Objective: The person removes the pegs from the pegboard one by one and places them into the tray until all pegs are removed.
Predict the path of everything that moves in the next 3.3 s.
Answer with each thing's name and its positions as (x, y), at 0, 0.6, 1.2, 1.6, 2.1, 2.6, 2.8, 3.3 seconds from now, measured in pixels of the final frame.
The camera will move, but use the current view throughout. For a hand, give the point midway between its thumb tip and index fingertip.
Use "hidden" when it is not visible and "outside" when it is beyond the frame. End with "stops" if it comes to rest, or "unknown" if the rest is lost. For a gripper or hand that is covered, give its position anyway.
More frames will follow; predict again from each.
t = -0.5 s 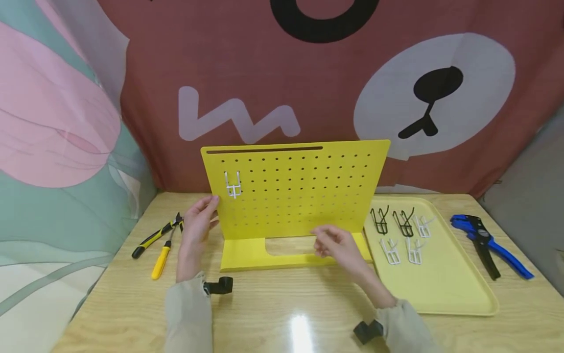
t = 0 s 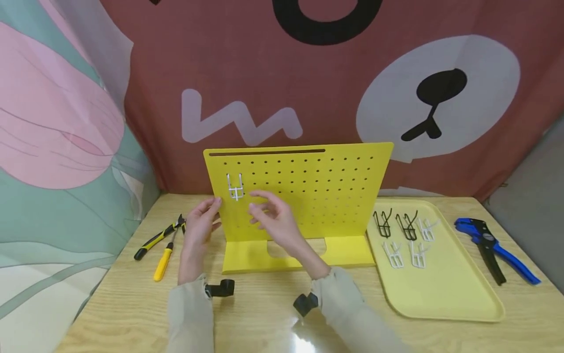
white wire peg hook: (236, 187) (235, 185) (234, 196) (256, 206) (293, 228) (341, 230) (361, 226) (429, 221)
right hand: (251, 200) (234, 197) (238, 201) (265, 206) (301, 221) (351, 223) (375, 220) (442, 213)

